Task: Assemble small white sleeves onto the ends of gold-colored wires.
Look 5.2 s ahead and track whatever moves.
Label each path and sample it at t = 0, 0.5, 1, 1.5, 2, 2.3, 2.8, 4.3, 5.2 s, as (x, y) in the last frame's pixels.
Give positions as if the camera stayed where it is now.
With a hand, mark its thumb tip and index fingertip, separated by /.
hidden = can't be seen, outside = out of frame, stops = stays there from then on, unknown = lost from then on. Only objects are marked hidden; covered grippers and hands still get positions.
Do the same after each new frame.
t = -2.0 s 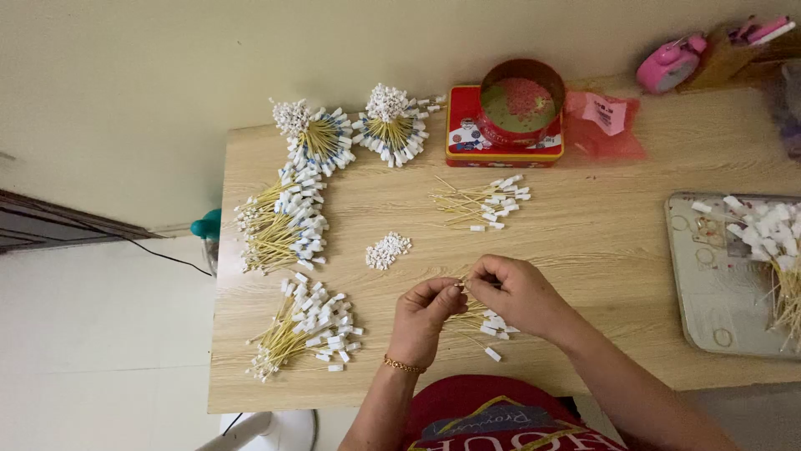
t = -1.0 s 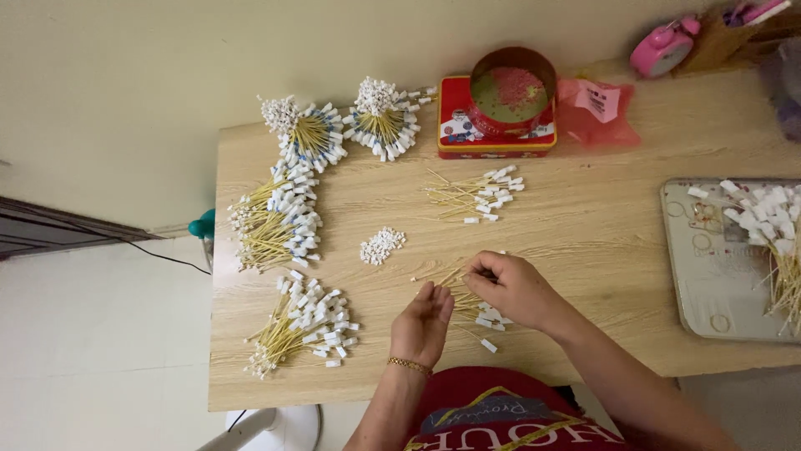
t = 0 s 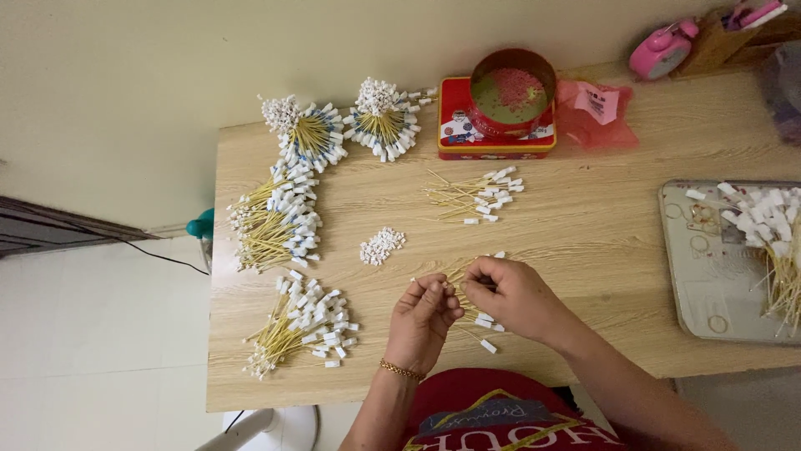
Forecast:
left hand: (434, 284)/(441, 278) (438, 286)/(450, 285) (439, 286)/(451, 289) (441, 285)/(449, 290) (438, 281)/(445, 288) (437, 281)/(446, 287) (440, 289)/(447, 294) (432, 282)/(430, 284) (439, 281)/(442, 280)
right hand: (466, 288)/(470, 287) (466, 290)/(471, 287) (463, 295)/(471, 287) (458, 289)/(461, 287) (454, 285)/(461, 285) (453, 283)/(459, 287) (450, 289)/(458, 289) (492, 276)/(493, 253) (456, 284)/(459, 276)

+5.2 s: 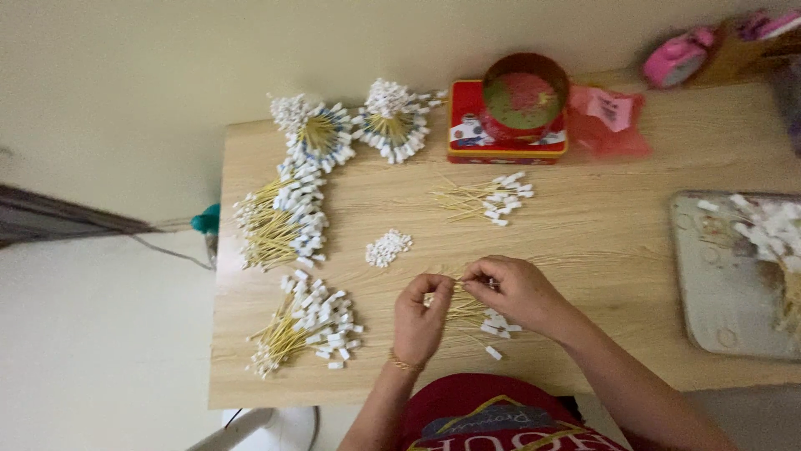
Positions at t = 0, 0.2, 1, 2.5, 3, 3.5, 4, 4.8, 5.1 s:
gold wire with white connector: (466, 282) (459, 283) (472, 274) (478, 288) (478, 292) (479, 289) (466, 287) hidden hidden
gold wire with white connector: hidden hidden hidden hidden hidden hidden hidden (486, 265) (504, 277)
left hand: (448, 286)/(450, 285) (443, 287)/(444, 288) (401, 266)/(400, 269) (450, 289)/(456, 281) (453, 291)/(458, 284) (457, 293)/(464, 286) (451, 295)/(455, 290) (479, 272)/(471, 248) (471, 295)/(476, 294)
right hand: (466, 290)/(469, 282) (461, 288)/(461, 284) (472, 280)/(475, 284) (478, 297)/(485, 292) (478, 300)/(486, 292) (477, 295)/(482, 293) (465, 293)/(470, 292) (502, 266)/(503, 255) (529, 275)/(526, 264)

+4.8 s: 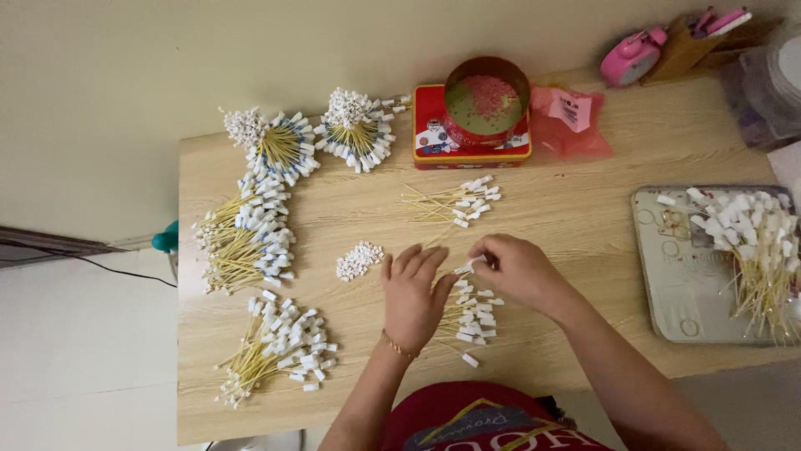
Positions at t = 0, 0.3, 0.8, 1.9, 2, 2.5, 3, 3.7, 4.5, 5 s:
gold wire with white connector: (461, 268) (477, 279) (446, 292) (445, 292) (446, 292) (454, 280) (453, 270) (448, 297) stops
left hand: (453, 276)/(444, 252) (447, 299)/(453, 298) (428, 307)/(432, 300) (431, 299)/(438, 297) (432, 299)/(437, 298) (381, 261)/(379, 259) (391, 259)/(386, 260) (430, 307)/(432, 293) (427, 298)/(437, 300) (428, 300)/(433, 290)
right hand: (475, 268)/(476, 257) (501, 276)/(497, 264) (464, 289)/(457, 271) (451, 303)/(455, 296) (450, 300)/(452, 294) (454, 286)/(457, 286) (455, 275)/(457, 278) (450, 301)/(456, 305) (445, 304)/(446, 305) (453, 302)/(459, 301)

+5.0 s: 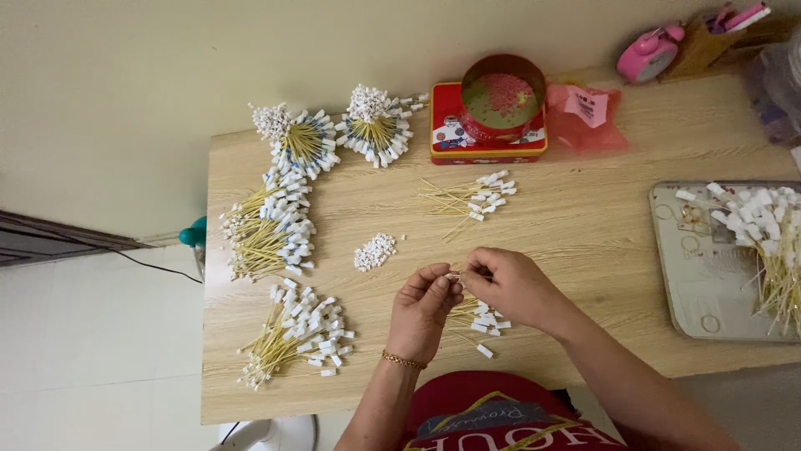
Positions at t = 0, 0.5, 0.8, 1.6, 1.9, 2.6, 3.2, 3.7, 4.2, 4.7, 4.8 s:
gold wire with white connector: hidden hidden hidden hidden (466, 216) (474, 200) (462, 258) (455, 272) (454, 268) (459, 285) (460, 285)
left hand: (442, 279)/(446, 270) (444, 284)/(450, 276) (446, 284)/(452, 277) (441, 285)/(445, 280) (422, 293)/(421, 283) (429, 282)/(428, 272) (464, 266)/(464, 260) (445, 278)/(446, 276) (438, 277)/(440, 272) (448, 292)/(451, 292) (439, 289)/(439, 281)
right hand: (466, 279)/(471, 279) (467, 281)/(471, 282) (466, 279)/(471, 281) (453, 285)/(458, 283) (489, 205)/(489, 200) (494, 210)/(496, 204) (483, 274)/(490, 263) (456, 281)/(448, 265) (461, 273)/(458, 266) (460, 289)/(464, 287) (463, 289)/(468, 288)

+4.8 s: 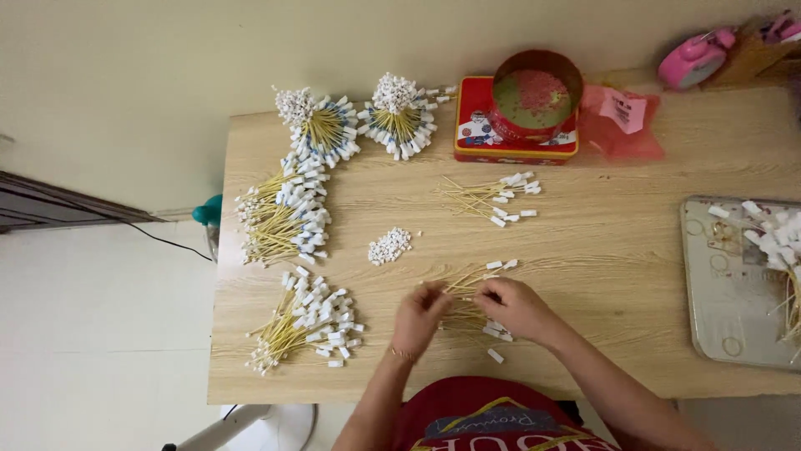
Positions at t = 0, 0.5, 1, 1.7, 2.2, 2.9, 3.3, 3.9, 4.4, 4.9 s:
gold wire with white connector: (473, 298) (482, 275) (479, 276) (472, 295) (474, 298) (481, 301) (477, 297) (457, 289) hidden hidden
gold wire with white connector: hidden hidden hidden hidden hidden hidden hidden hidden (470, 230) (496, 281)
left hand: (450, 299)/(451, 291) (411, 243)/(410, 246) (444, 260)/(449, 255) (454, 294)/(464, 298) (446, 293)/(456, 290) (455, 300)/(462, 288) (459, 301)/(460, 287) (441, 296)/(441, 287) (436, 301)/(431, 285) (485, 289)/(485, 285)
right hand: (476, 302)/(480, 301) (485, 278)/(488, 284) (484, 280)/(485, 286) (476, 300)/(481, 299) (480, 306)/(485, 307) (480, 308)/(490, 304) (478, 306)/(485, 302) (460, 288)/(464, 287) (486, 246)/(493, 241) (524, 278)/(514, 277)

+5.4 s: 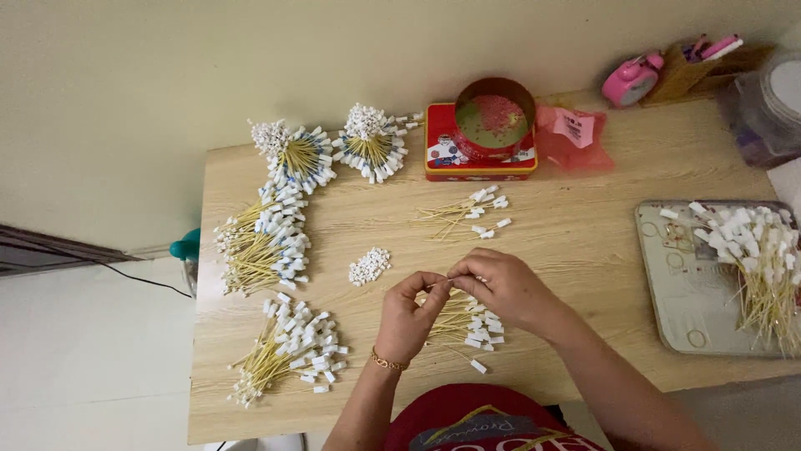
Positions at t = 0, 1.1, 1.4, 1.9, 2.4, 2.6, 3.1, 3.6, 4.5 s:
left hand: (446, 286)/(448, 287) (447, 296)/(449, 301) (397, 282)/(396, 279) (396, 266)/(395, 264) (434, 288)/(439, 285) (432, 290)/(438, 293) (434, 292)/(441, 289) (435, 293)/(440, 286) (442, 298)/(448, 293)
right hand: (456, 284)/(455, 277) (457, 293)/(457, 294) (467, 289)/(469, 295) (458, 273)/(461, 280) (454, 284)/(458, 285) (452, 298)/(453, 295) (458, 287)/(460, 287) stops

